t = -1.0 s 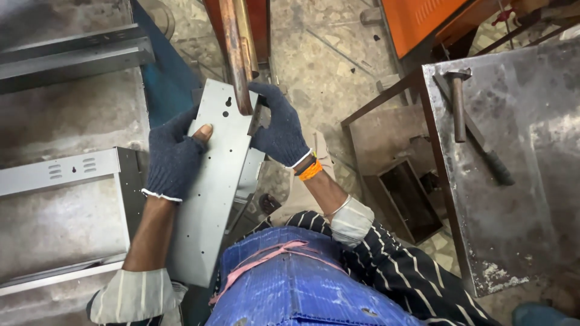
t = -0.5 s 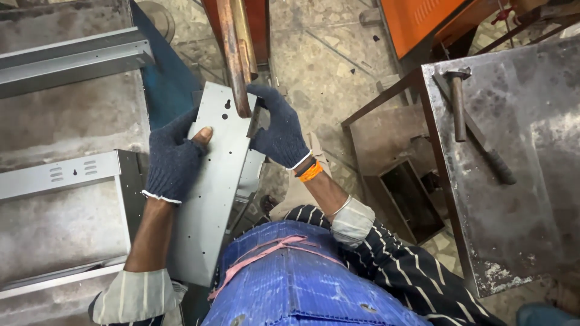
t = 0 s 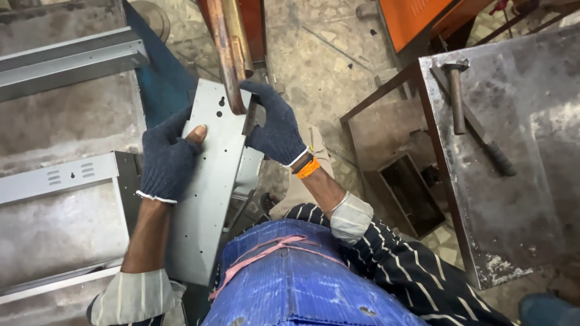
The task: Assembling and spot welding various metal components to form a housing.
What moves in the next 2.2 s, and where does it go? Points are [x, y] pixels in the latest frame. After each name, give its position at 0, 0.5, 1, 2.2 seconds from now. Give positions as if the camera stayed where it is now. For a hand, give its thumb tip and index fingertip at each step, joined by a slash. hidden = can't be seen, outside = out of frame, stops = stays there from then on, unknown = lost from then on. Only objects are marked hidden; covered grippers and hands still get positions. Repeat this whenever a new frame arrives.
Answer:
gray perforated sheet metal housing: [211, 179] [212, 181] [211, 170] [188, 175]
left hand: [203, 128]/[197, 108] [204, 131]/[199, 111] [203, 115]/[198, 95] [178, 103]/[181, 130]
right hand: [236, 123]/[245, 85] [237, 128]/[242, 89] [239, 117]/[246, 74] [261, 160]/[248, 114]

